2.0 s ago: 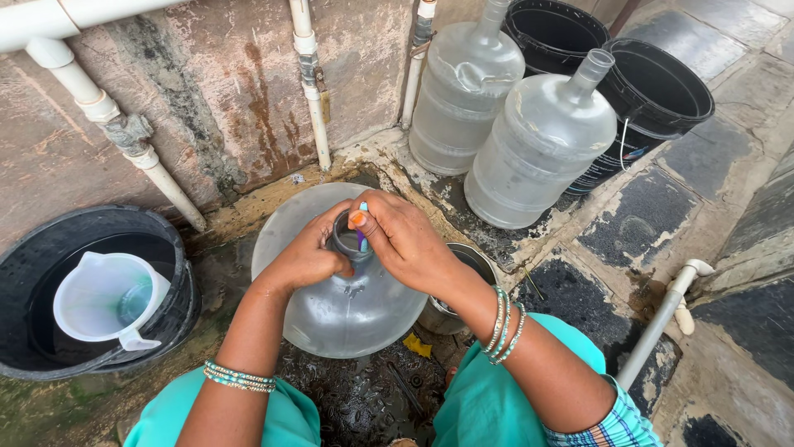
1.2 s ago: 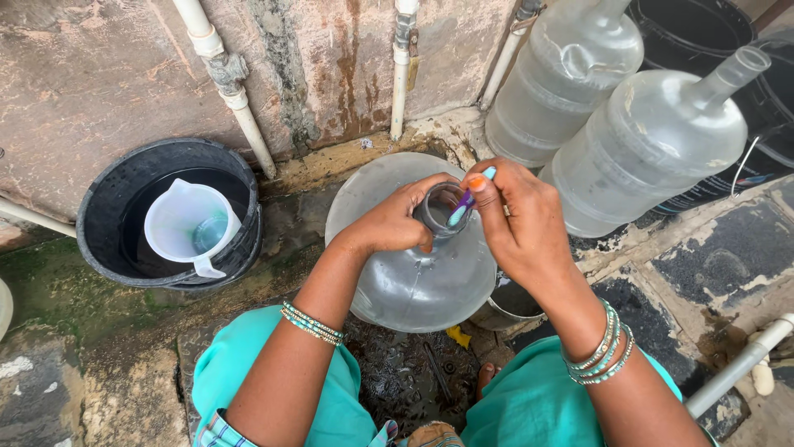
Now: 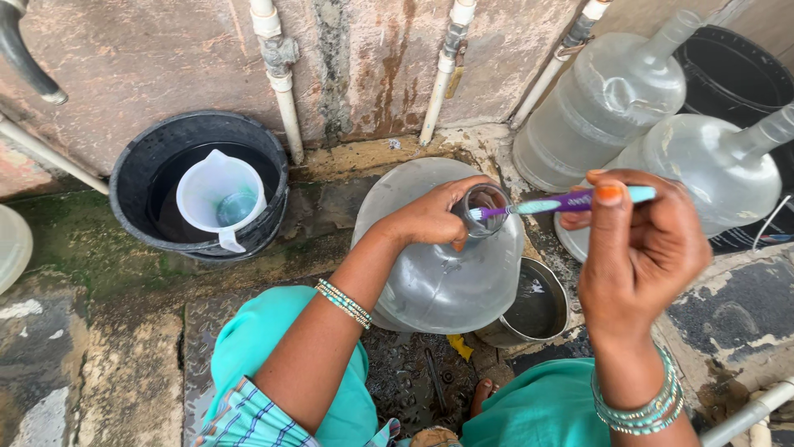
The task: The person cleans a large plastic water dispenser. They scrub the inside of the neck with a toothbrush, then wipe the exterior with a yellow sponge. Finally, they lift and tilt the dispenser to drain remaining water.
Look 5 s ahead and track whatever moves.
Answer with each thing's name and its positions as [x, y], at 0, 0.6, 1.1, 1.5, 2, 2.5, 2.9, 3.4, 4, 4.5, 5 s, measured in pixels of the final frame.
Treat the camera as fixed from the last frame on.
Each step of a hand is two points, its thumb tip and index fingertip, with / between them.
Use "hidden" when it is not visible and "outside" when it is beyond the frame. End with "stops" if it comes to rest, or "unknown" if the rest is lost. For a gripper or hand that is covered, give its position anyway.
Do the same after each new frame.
large clear plastic water dispenser with blue tap: [434, 248] [440, 250] [433, 228] [452, 232] [449, 238] [427, 223] [427, 223] [414, 222] [403, 228] [408, 234] [406, 236]
purple and teal toothbrush: [558, 204] [527, 197] [493, 174] [549, 179] [561, 190] [485, 173] [474, 179] [438, 174] [426, 175] [456, 157] [445, 176]
left hand: [460, 244]/[500, 197] [468, 243]/[501, 188] [478, 213]/[490, 168] [497, 226]/[514, 182] [493, 233]/[512, 185] [488, 190]/[462, 150] [470, 200]/[474, 159] [423, 180]/[405, 149] [405, 145]/[422, 142] [432, 167]/[440, 176] [430, 166]/[440, 177]
right hand: [605, 181]/[596, 180] [555, 173]/[553, 178] [504, 155]/[496, 165] [578, 149]/[562, 167] [598, 157]/[578, 177] [500, 154]/[491, 165] [486, 169]/[481, 172] [447, 166]/[446, 167] [431, 157]/[431, 154] [478, 115]/[472, 132] [455, 139]/[453, 156]

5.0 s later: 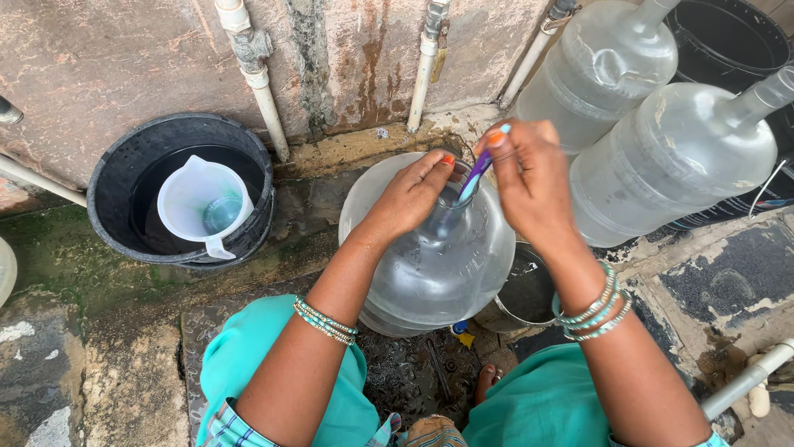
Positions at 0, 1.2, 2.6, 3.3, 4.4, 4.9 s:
large clear plastic water dispenser with blue tap: [426, 246] [441, 251] [441, 245] stops
left hand: [449, 162]/[460, 173] [451, 164]/[457, 155] [469, 208]/[475, 172] [497, 214]/[453, 160] [442, 231]/[440, 166] [446, 247]/[438, 176]
right hand: [489, 129]/[482, 150] [477, 145]/[475, 164] [484, 120]/[470, 139] [485, 122]/[473, 150] [491, 127]/[480, 145] [478, 129]/[474, 151]

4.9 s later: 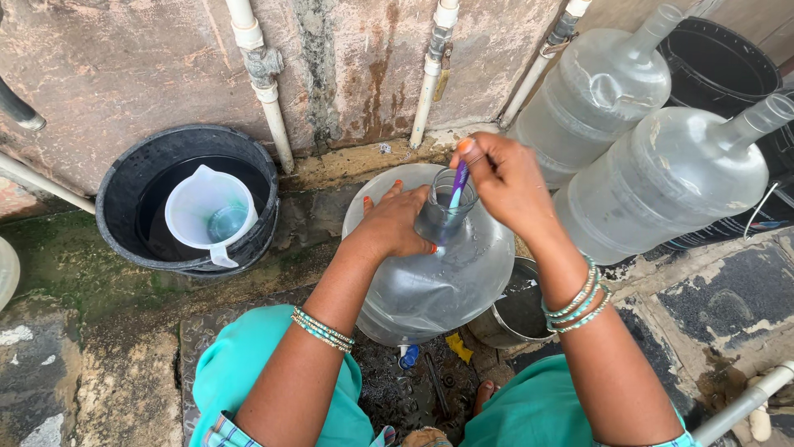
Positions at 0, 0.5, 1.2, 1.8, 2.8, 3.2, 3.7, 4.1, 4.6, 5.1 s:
purple and teal toothbrush: [458, 189] [452, 191] [476, 176] [467, 184] [464, 174] [473, 182] [461, 201] [476, 186] [490, 194] [540, 176]
left hand: [433, 258]/[426, 188] [429, 261]/[427, 189] [432, 259]/[425, 185] [430, 280]/[421, 186] [425, 288]/[422, 185] [427, 290]/[423, 186] [430, 301]/[434, 196] [433, 301]/[433, 195] [485, 257]/[444, 187] [474, 249]/[459, 195]
right hand: [460, 141]/[458, 162] [452, 140]/[452, 159] [488, 117]/[481, 144] [463, 150]/[462, 156] [503, 131]/[485, 151] [498, 131]/[478, 160] [441, 173]/[450, 182] [498, 159]/[486, 162] [499, 164]/[490, 174] [597, 119]/[574, 149]

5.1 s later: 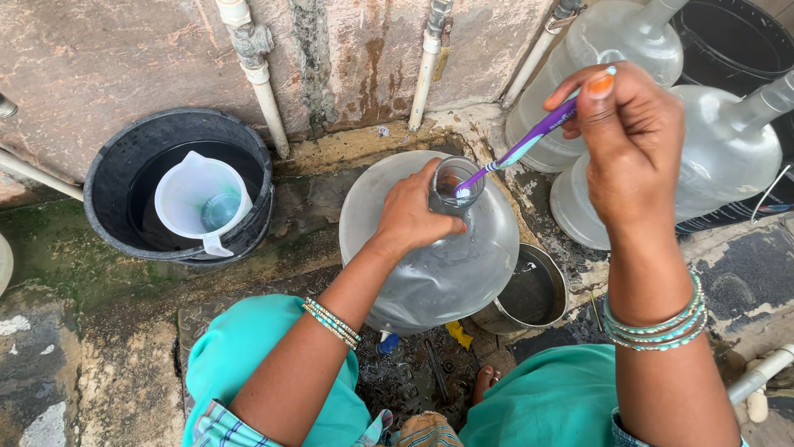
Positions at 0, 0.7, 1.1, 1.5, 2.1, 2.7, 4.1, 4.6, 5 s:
large clear plastic water dispenser with blue tap: [428, 243] [430, 247] [431, 250] [431, 249] [439, 254] [459, 264] [439, 240] stops
purple and teal toothbrush: [521, 147] [500, 157] [514, 154] [471, 174] [463, 186] [477, 179] [492, 153] [480, 157] [487, 170]
left hand: [461, 228]/[447, 173] [460, 236]/[452, 172] [487, 212]/[459, 158] [456, 235]/[454, 160] [467, 231]/[456, 166] [476, 230]/[477, 174] [416, 223]/[438, 178] [445, 280]/[435, 174] [428, 233]/[436, 175]
right hand: [580, 83]/[558, 117] [536, 100]/[525, 125] [558, 97]/[537, 123] [480, 119]/[474, 141] [461, 150]/[465, 166] [483, 135]/[485, 157] [536, 104]/[516, 116] [506, 116]/[495, 126] [504, 118]/[495, 142]

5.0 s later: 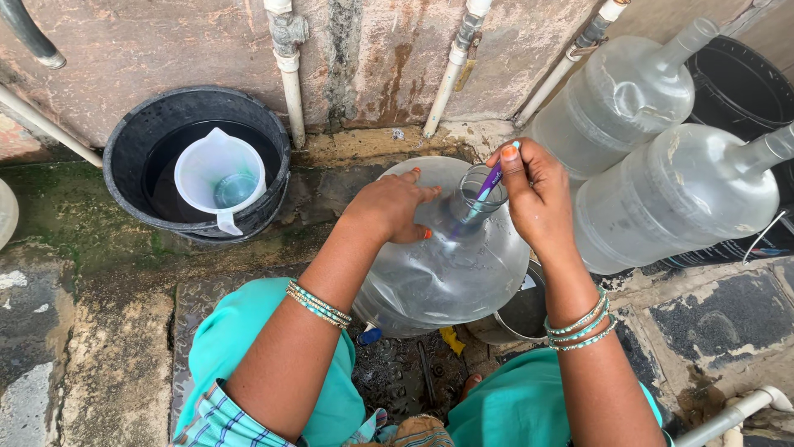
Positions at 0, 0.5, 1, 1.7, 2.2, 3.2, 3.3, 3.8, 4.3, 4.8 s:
large clear plastic water dispenser with blue tap: [439, 247] [441, 246] [441, 243] [439, 237] [439, 235] [431, 231] stops
purple and teal toothbrush: [485, 191] [490, 181] [505, 176] [478, 186] [488, 175] [477, 175] [480, 174] [488, 188] [457, 172] [477, 172]
left hand: [425, 242]/[438, 189] [449, 262]/[444, 184] [447, 244]/[444, 184] [453, 249]/[442, 180] [436, 268]/[440, 178] [432, 270]/[437, 175] stops
right hand: [505, 147]/[495, 167] [514, 136]/[506, 154] [538, 133]/[523, 148] [489, 139]/[484, 158] [508, 122]/[500, 145] [493, 124]/[484, 148] [512, 125]/[497, 146] [542, 146]/[518, 165] [449, 132]/[457, 151] [481, 112]/[480, 146]

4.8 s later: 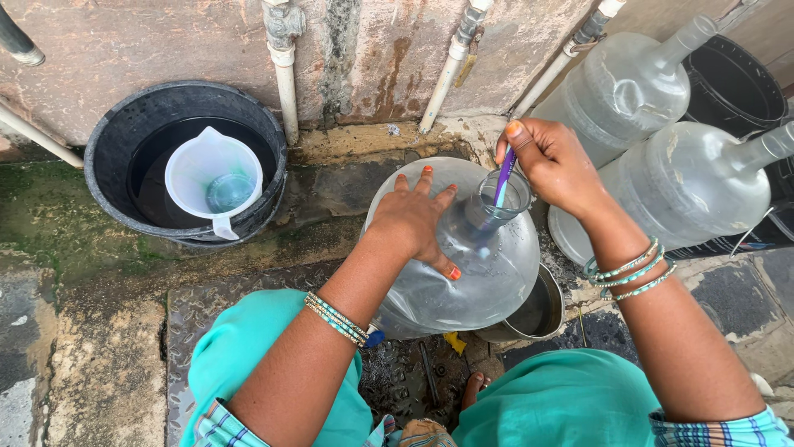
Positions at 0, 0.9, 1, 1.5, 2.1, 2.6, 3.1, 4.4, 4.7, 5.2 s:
purple and teal toothbrush: [502, 186] [517, 200] [532, 189] [544, 186] [523, 187] [508, 189] [519, 182] [568, 176] [590, 171] [619, 169]
left hand: [451, 286]/[452, 187] [452, 285]/[456, 185] [454, 283]/[456, 185] [477, 271]/[459, 182] [498, 243]/[480, 178] [479, 242]/[487, 172] [480, 242]/[478, 170] [485, 245]/[483, 178] stops
right hand: [509, 125]/[504, 159] [543, 147]/[524, 171] [570, 137]/[544, 159] [587, 126]/[560, 153] [558, 147]/[541, 161] [521, 160]/[514, 176] [542, 141]/[533, 150] [611, 136]/[587, 159] [651, 127]/[615, 153] [666, 132]/[635, 155]

